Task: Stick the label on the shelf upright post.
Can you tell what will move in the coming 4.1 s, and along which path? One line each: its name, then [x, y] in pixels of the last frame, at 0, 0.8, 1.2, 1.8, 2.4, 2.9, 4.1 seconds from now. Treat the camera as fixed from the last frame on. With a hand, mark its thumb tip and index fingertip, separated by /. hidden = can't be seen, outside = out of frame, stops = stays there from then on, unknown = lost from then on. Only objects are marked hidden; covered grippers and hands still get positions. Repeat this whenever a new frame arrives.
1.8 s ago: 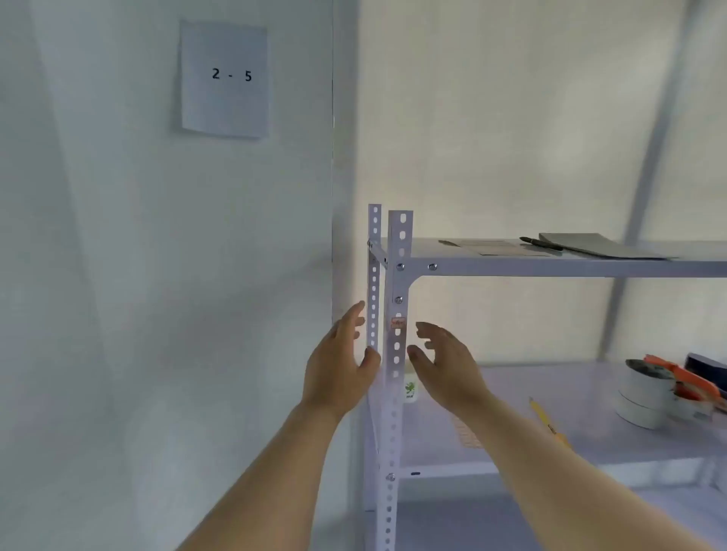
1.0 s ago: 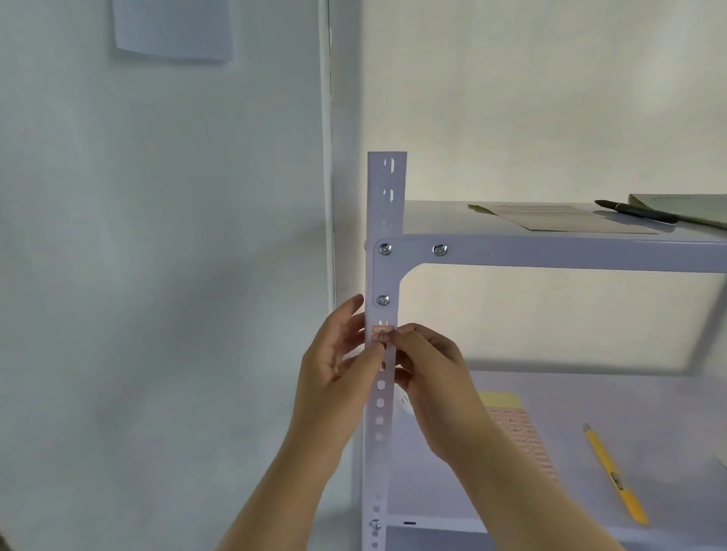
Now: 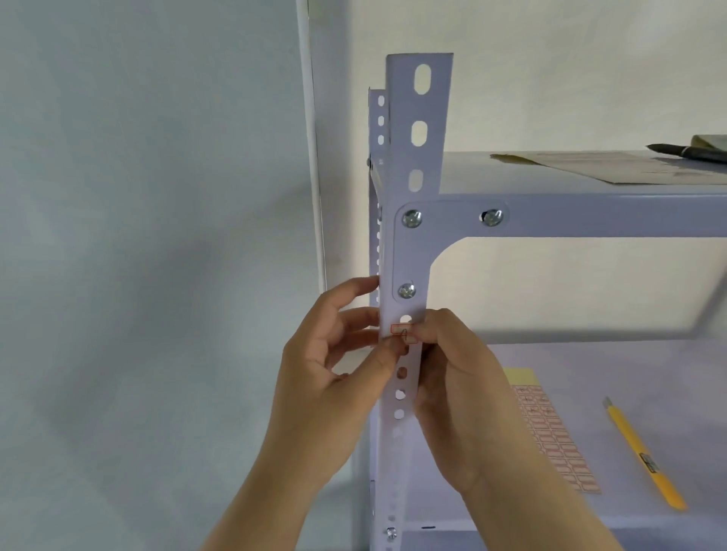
small red-bordered label: [401, 329] [403, 329] [404, 330] [402, 332] [400, 332] [400, 345] [425, 370]
left hand: [393, 344]/[384, 287] [400, 344]/[385, 290] [411, 344]/[387, 287] [402, 346]/[385, 288] [400, 347]/[383, 287] [399, 338]/[379, 282] [401, 361]/[397, 368]
right hand: [407, 331]/[384, 339] [409, 332]/[390, 341] [423, 339]/[423, 325] [420, 323]/[422, 334] [422, 329]/[419, 334] [422, 343]/[418, 347] [434, 373]/[436, 374]

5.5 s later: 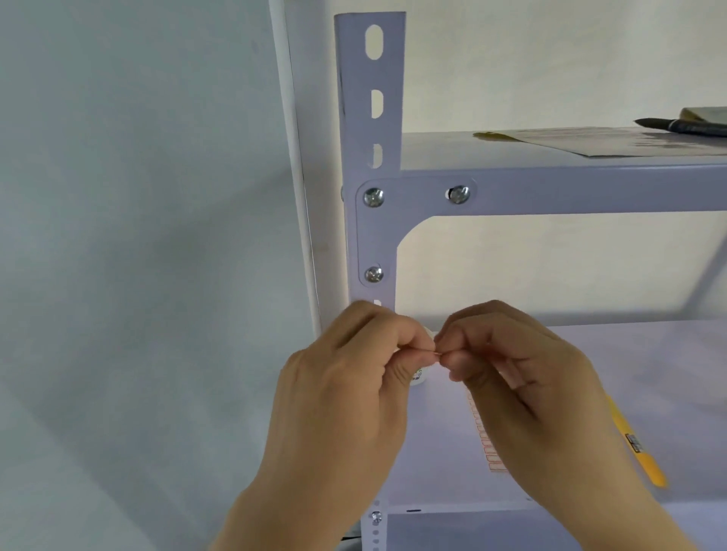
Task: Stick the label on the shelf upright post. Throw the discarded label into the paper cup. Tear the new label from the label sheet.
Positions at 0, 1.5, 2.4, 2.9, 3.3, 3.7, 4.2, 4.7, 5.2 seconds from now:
small red-bordered label: [437, 353] [503, 339] hidden hidden hidden hidden hidden hidden hidden
sheet of red labels with yellow backing: [484, 429] [484, 429] [484, 429] [484, 429] [484, 429] [502, 409] [515, 410] [541, 418] [569, 451]
left hand: [423, 337]/[428, 351] [494, 339]/[506, 336] [441, 389]/[450, 382] [470, 404]/[466, 378] [493, 409]/[486, 372] [507, 400]/[462, 367] [524, 407]/[510, 380] [537, 373]/[556, 365] [568, 394]/[596, 375]
right hand: [455, 347]/[440, 358] [504, 347]/[512, 349] [433, 321]/[423, 316] [528, 374]/[517, 370] [537, 396]/[531, 377] [522, 417]/[524, 383] [559, 383]/[557, 365] [573, 373]/[577, 347] [580, 372]/[580, 369]

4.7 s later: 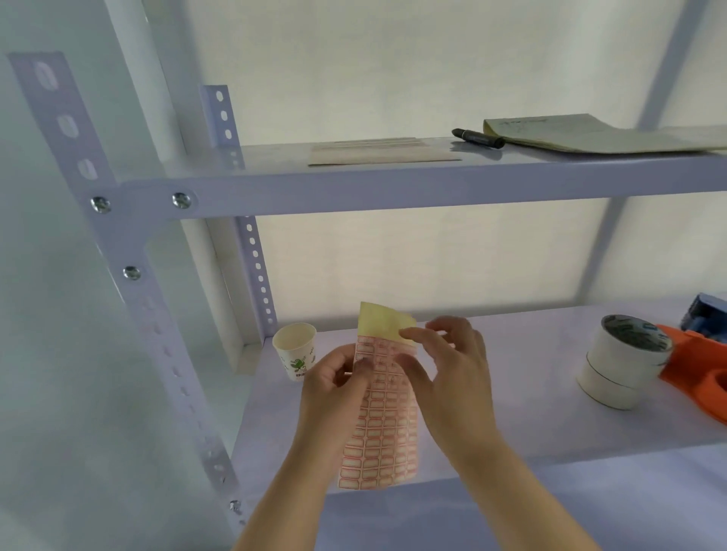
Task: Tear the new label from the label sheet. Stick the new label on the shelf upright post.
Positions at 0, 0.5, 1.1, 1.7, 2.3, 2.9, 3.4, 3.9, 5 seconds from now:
small red-bordered label: hidden hidden hidden hidden [396, 355] [420, 361] [358, 350] [325, 365] [142, 328]
sheet of red labels with yellow backing: [384, 400] [400, 429] [404, 418] [393, 412] [393, 409] [395, 406] [349, 417] stops
left hand: [369, 358]/[381, 350] [389, 375]/[406, 356] [390, 373]/[404, 355] [384, 361]/[395, 352] [369, 365]/[372, 357] [369, 373]/[358, 374] [351, 352]/[358, 350] [312, 358]/[323, 358] [133, 327]/[127, 318]
right hand: [400, 357]/[403, 333] [398, 354]/[398, 352] [395, 350]/[407, 355] [393, 356]/[394, 362] [405, 357]/[407, 365] [425, 361]/[428, 367] [367, 359]/[360, 360] [339, 361]/[334, 348] [156, 324]/[138, 335]

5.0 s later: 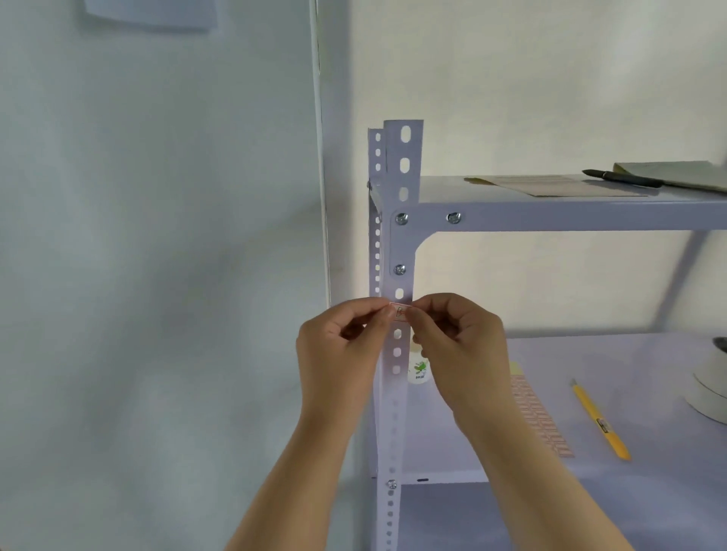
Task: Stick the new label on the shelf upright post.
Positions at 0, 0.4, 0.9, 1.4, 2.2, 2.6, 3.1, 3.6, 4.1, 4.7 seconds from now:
left hand: [385, 311]/[391, 303] [385, 302]/[384, 297] [391, 302]/[391, 300] [393, 296]/[384, 295] [378, 316]/[378, 295] [391, 301]/[381, 292] [387, 308]/[380, 284] [391, 293]/[384, 286] [394, 296]/[385, 283] [384, 309]/[386, 283]
right hand: [411, 309]/[406, 316] [410, 301]/[404, 302] [411, 300]/[406, 303] [404, 301]/[405, 303] [399, 306]/[404, 299] [402, 290]/[404, 299] [404, 310]/[405, 299] [403, 292]/[401, 301] [404, 300]/[397, 295] [407, 316]/[398, 298]

